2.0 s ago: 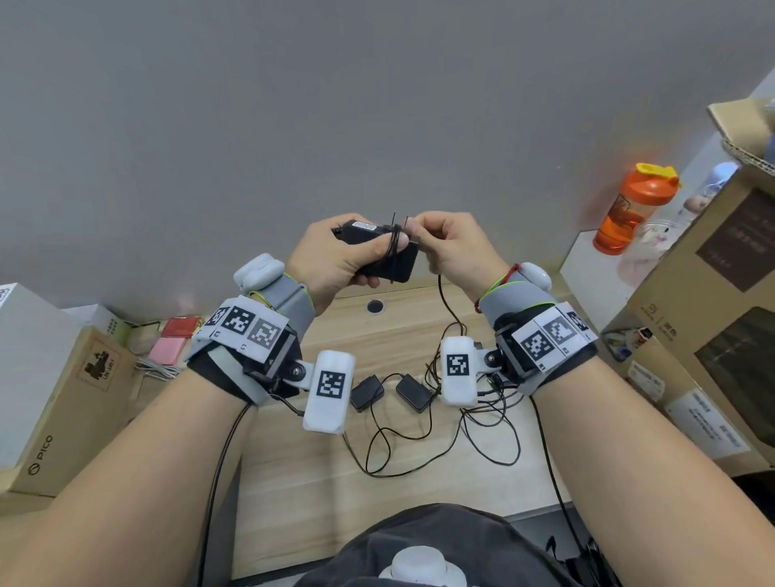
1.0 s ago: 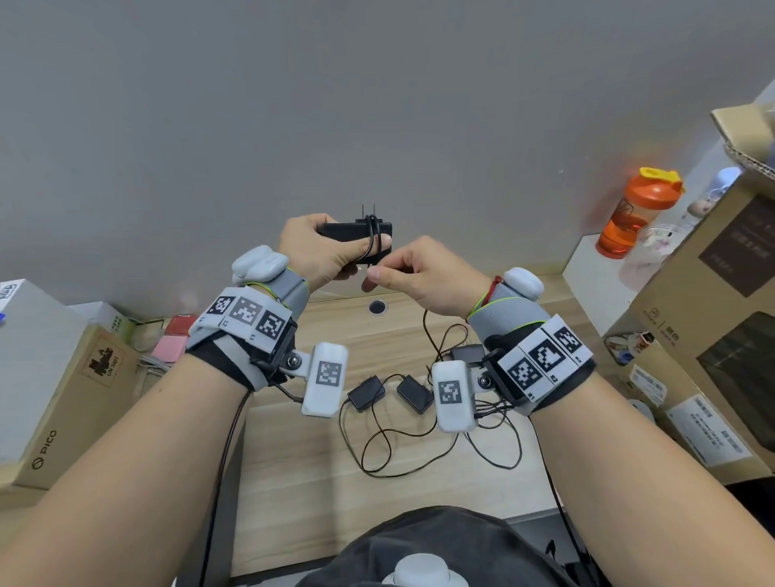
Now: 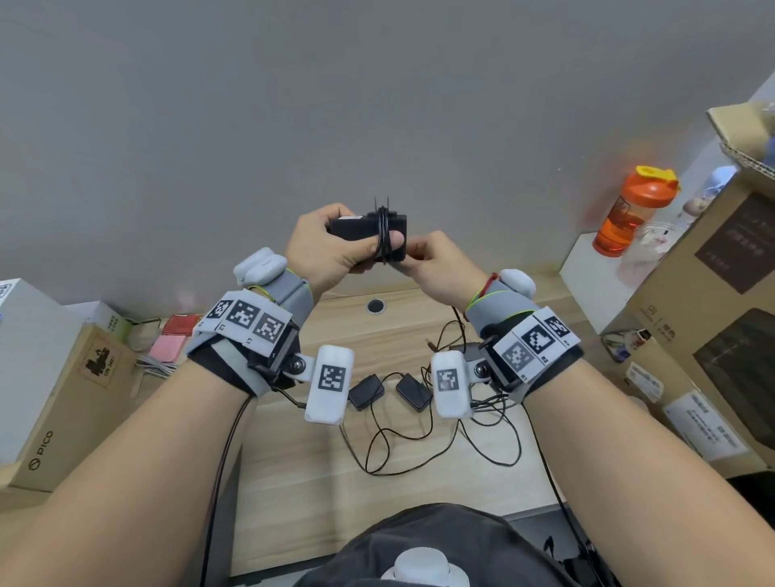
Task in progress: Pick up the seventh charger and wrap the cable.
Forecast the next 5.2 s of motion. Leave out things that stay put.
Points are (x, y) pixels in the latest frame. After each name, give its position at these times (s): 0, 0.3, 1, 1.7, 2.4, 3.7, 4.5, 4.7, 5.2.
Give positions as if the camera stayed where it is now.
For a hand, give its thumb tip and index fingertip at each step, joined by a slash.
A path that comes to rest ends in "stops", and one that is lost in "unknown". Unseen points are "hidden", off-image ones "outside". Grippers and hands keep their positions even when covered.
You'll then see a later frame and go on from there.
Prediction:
black charger with cable: (372, 235) (356, 228) (384, 263) (372, 221) (351, 241) (374, 235) (358, 243) stops
left hand: (394, 239)/(357, 237) (382, 226)/(342, 229) (409, 286)/(368, 264) (395, 220)/(356, 225) (372, 247)/(338, 245) (386, 248)/(375, 226) (362, 224)/(369, 232) (361, 208)/(371, 232) (366, 212)/(376, 229)
right hand: (383, 252)/(382, 270) (369, 262)/(360, 275) (400, 231)/(411, 235) (384, 259)/(379, 284) (387, 267)/(382, 263) (380, 244)/(406, 239) (385, 241)/(384, 230) (387, 236)/(390, 237) (387, 245)/(394, 236)

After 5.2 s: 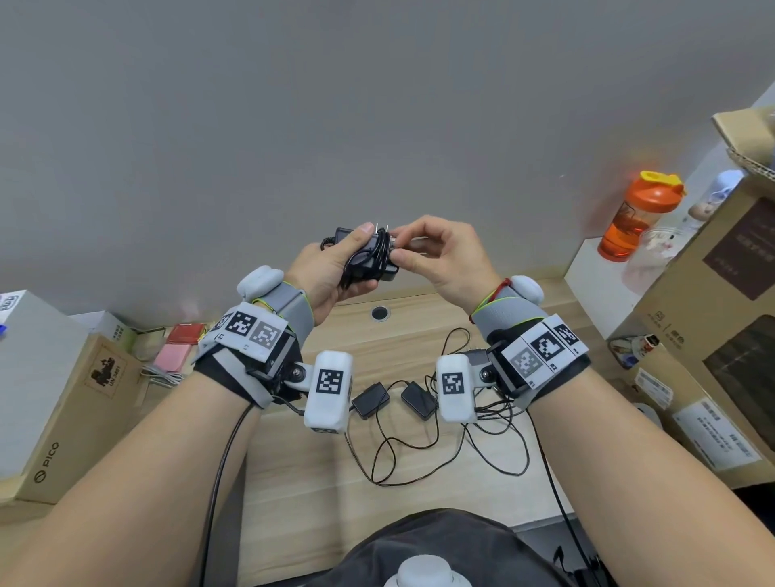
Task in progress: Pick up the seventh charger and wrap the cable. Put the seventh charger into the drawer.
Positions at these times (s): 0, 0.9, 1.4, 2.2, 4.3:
black charger with cable: (366, 255) (397, 261) (418, 287) (457, 375) (541, 547)
left hand: (371, 223)/(381, 239) (405, 241)/(405, 252) (430, 272)/(425, 280) (466, 390)/(459, 373) (534, 577)/(522, 575)
right hand: (392, 256)/(399, 246) (421, 223)/(424, 227) (433, 254)/(441, 258) (464, 363)/(465, 344) (547, 544)/(551, 527)

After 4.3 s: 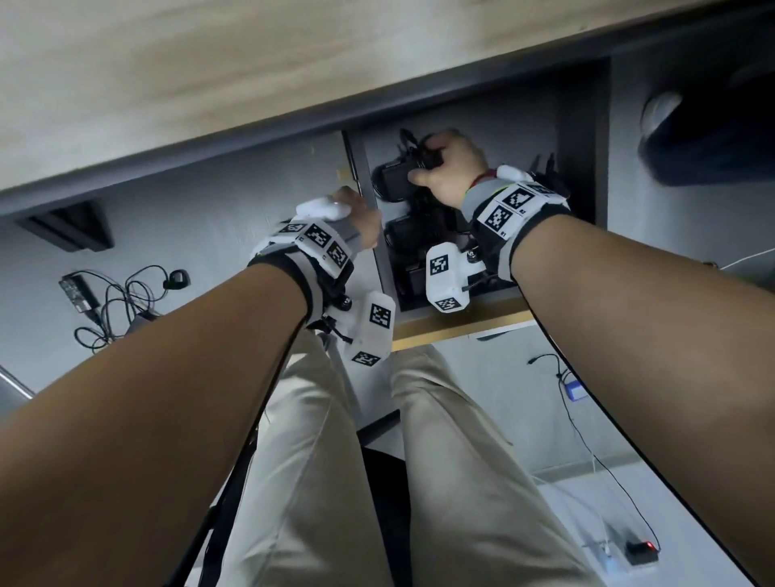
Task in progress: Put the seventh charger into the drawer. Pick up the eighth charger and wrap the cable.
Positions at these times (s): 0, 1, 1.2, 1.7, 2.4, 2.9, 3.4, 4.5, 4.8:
black charger with cable: (402, 176) (407, 195) hidden hidden hidden hidden hidden hidden hidden
left hand: (379, 215)/(367, 214) (381, 207)/(400, 224) (339, 184)/(347, 179) outside outside unknown
right hand: (410, 171)/(427, 146) (423, 188)/(423, 182) (420, 128)/(417, 138) unknown

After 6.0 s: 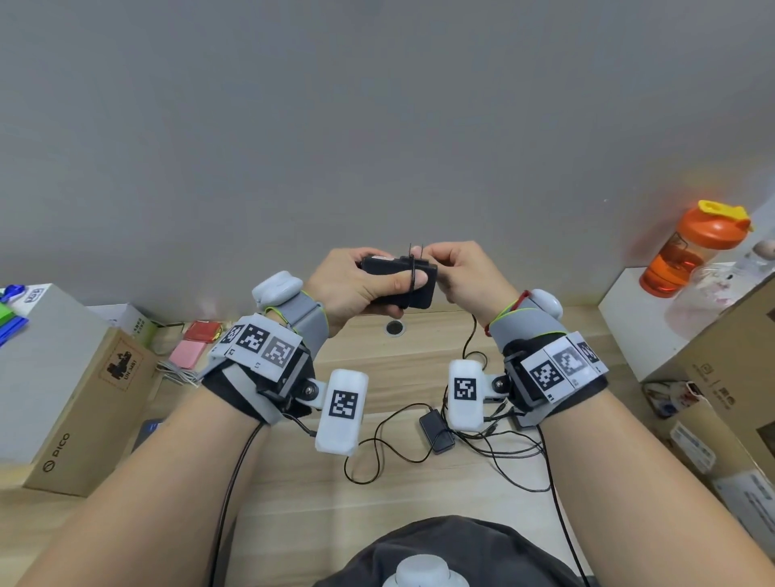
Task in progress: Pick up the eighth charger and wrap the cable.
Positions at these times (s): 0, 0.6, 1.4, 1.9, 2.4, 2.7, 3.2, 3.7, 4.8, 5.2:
black charger with cable: (401, 281) (372, 257) (409, 273) (384, 238) (378, 262) (398, 275) (404, 262) (371, 240) (412, 264) (376, 226)
left hand: (419, 279)/(406, 273) (392, 252)/(373, 257) (426, 284)/(407, 269) (405, 235)/(387, 236) (401, 268)/(377, 261) (417, 289)/(392, 273) (421, 275)/(399, 261) (393, 238)/(373, 239) (427, 277)/(409, 261) (395, 221)/(378, 222)
right hand: (415, 251)/(415, 277) (400, 274)/(400, 292) (428, 229)/(435, 251) (398, 270)/(389, 283) (406, 249)/(403, 261) (418, 233)/(422, 239) (422, 245)/(416, 258) (388, 274)/(382, 283) (432, 235)/(431, 257) (397, 263)/(390, 288)

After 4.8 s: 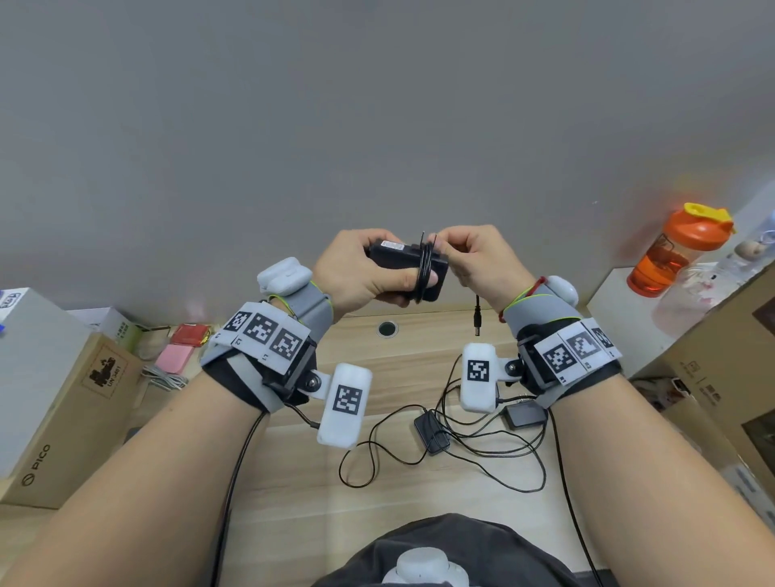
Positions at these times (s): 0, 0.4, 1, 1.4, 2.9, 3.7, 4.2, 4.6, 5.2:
black charger with cable: (411, 267) (375, 229) (373, 253) (375, 252) (384, 255) (396, 281) (422, 340) (462, 440) (561, 546)
left hand: (427, 281)/(409, 265) (394, 224)/(376, 225) (392, 261)/(366, 253) (391, 254)/(374, 242) (381, 240)/(383, 251) (406, 251)/(401, 277) (450, 345)/(434, 343) (472, 448)/(465, 446) (568, 580)/(551, 530)
right hand: (430, 238)/(429, 260) (395, 266)/(389, 292) (395, 257)/(403, 271) (404, 244)/(420, 232) (405, 241)/(403, 233) (420, 248)/(428, 245) (436, 303)/(446, 301) (486, 405)/(476, 422) (567, 531)/(560, 531)

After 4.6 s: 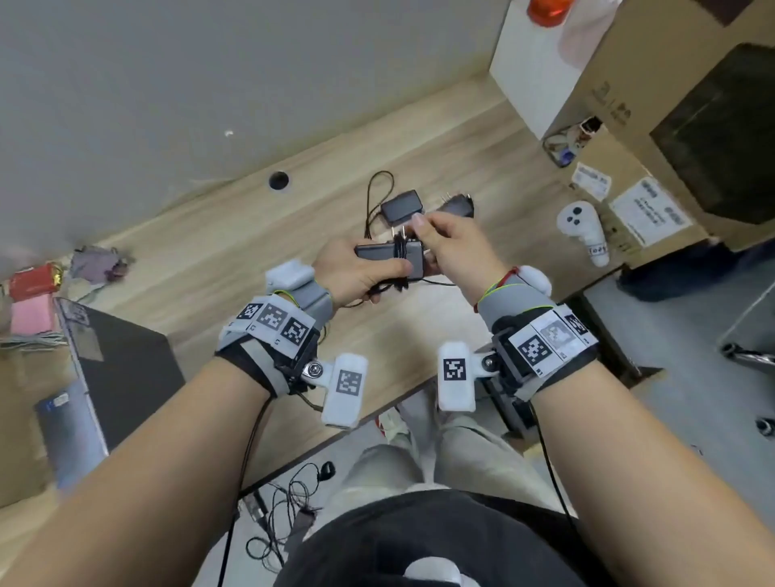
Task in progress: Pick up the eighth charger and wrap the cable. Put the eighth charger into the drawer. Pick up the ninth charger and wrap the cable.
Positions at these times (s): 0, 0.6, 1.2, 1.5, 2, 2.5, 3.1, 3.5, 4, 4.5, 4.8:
black charger with cable: (392, 260) (510, 316) (571, 368) (553, 349) (528, 339) (534, 338) (533, 345) (541, 351) (541, 351) hidden hidden
left hand: (406, 265)/(400, 266) (520, 339)/(499, 307) (572, 396)/(538, 379) (548, 396)/(502, 370) (538, 394)/(485, 364) (539, 393)/(486, 366) (540, 392)/(486, 366) (538, 383)/(517, 379) (497, 344)/(498, 352) (371, 306)/(374, 301) (348, 289)/(345, 276)
right hand: (408, 214)/(403, 238) (513, 302)/(506, 305) (566, 369)/(564, 355) (551, 347)/(556, 335) (529, 336)/(534, 331) (537, 332)/(542, 325) (538, 340)/(544, 326) (543, 349)/(541, 343) (520, 322)/(517, 324) (395, 285)/(391, 294) (369, 273)/(365, 269)

